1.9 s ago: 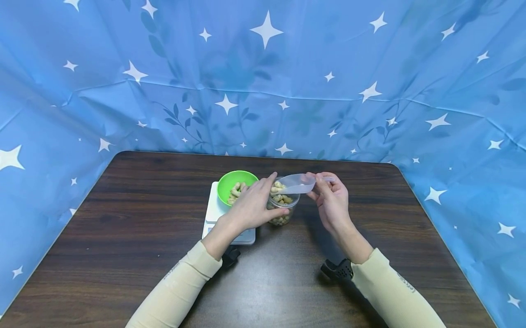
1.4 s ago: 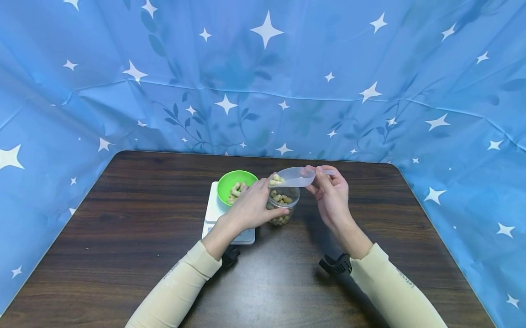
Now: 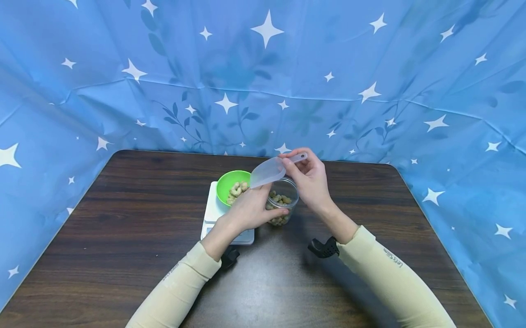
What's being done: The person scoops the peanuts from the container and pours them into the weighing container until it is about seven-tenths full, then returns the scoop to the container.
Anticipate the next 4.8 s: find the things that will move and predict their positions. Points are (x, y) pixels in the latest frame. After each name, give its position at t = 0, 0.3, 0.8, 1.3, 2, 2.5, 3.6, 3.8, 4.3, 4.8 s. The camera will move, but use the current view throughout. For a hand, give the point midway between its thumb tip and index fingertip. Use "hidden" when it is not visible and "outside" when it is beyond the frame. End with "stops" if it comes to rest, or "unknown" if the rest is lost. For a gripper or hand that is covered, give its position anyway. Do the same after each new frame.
translucent plastic scoop: (273, 169) (274, 169) (289, 168) (307, 168) (307, 171) (308, 172) (297, 184) (293, 187) (286, 192) (283, 192)
right hand: (290, 159) (292, 159) (309, 156) (328, 157) (329, 160) (329, 161) (308, 175) (300, 180) (291, 187) (287, 187)

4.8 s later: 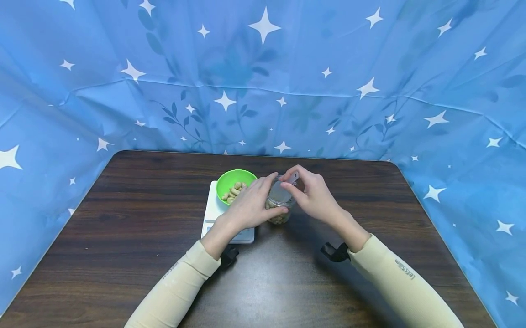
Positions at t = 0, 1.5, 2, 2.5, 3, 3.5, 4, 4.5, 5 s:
translucent plastic scoop: (282, 190) (287, 186) (287, 187) (288, 186) (294, 183) (296, 181) (298, 182) (304, 177) (298, 167)
scoopful of peanuts: hidden (273, 195) (272, 196) (273, 196) (275, 192) (275, 189) (276, 188) (280, 181) (275, 171)
right hand: (286, 185) (298, 176) (298, 177) (300, 177) (310, 174) (316, 173) (319, 175) (326, 170) (322, 160)

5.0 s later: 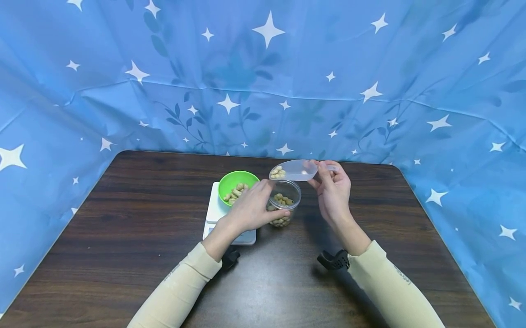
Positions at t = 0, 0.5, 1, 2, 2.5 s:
translucent plastic scoop: (301, 169) (294, 163) (290, 168) (280, 175) (277, 177)
scoopful of peanuts: (278, 173) (271, 166) (267, 173) (260, 183) (257, 187)
left hand: (288, 199) (287, 196) (256, 188) (240, 190) (240, 190)
right hand: (324, 163) (318, 157) (313, 161) (297, 165) (293, 167)

